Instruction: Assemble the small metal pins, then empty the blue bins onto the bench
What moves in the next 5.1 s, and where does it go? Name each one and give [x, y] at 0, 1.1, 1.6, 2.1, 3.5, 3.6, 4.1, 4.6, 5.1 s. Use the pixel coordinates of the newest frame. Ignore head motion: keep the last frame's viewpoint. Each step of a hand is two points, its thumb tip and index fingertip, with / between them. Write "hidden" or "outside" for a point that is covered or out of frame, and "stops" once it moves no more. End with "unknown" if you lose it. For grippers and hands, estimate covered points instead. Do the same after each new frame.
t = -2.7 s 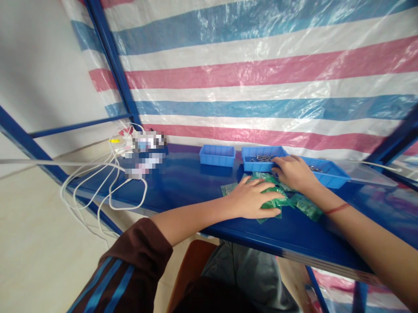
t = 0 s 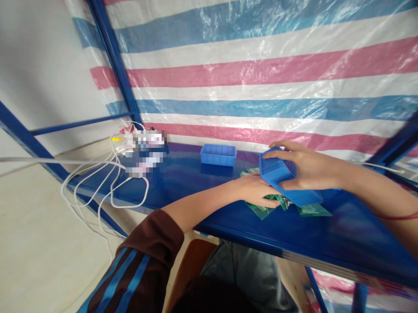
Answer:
blue plastic bin: [287, 178] [264, 150] [263, 157] [271, 160] [254, 156] stops
blue plastic bin: [330, 173] [330, 173] [330, 173] [330, 173] [336, 169] [344, 167] [285, 167] [272, 162] [271, 162]
large bunch of metal pins: [312, 167] [312, 167] hidden hidden [335, 167] [341, 166] [278, 172] [264, 170] [263, 174]
left hand: [278, 202]/[281, 198] [225, 157]/[222, 157] [231, 158]/[231, 156] [237, 159]/[239, 157] [263, 193]/[265, 171] [262, 203]/[264, 176] [270, 201]/[269, 165] [266, 188]/[264, 170] [263, 180]/[267, 172]
right hand: [281, 180]/[262, 160] [261, 151]/[267, 143] [280, 162]/[273, 161] [284, 165]/[278, 165] [363, 160]/[363, 169] [376, 158]/[378, 165] [295, 141]/[302, 140] [264, 135]/[267, 132] [263, 136]/[263, 133]

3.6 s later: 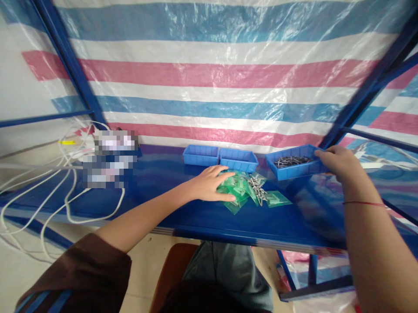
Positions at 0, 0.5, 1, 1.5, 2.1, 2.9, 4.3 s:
blue plastic bin: [296, 162] [251, 165] [239, 161] [238, 161] [239, 162] [241, 156] hidden
large bunch of metal pins: [291, 161] [246, 170] [235, 169] [234, 172] [234, 173] [232, 177] [226, 177]
left hand: [233, 200]/[235, 174] [240, 197]/[238, 164] [236, 185]/[234, 168] [234, 178]/[237, 170] [236, 181]/[237, 170] [239, 186]/[240, 173] [216, 160]/[215, 152]
right hand: [315, 153]/[317, 158] [258, 141]/[263, 140] [232, 137]/[235, 134] [231, 137]/[232, 135] [233, 139]/[232, 135] [233, 136]/[232, 131] unknown

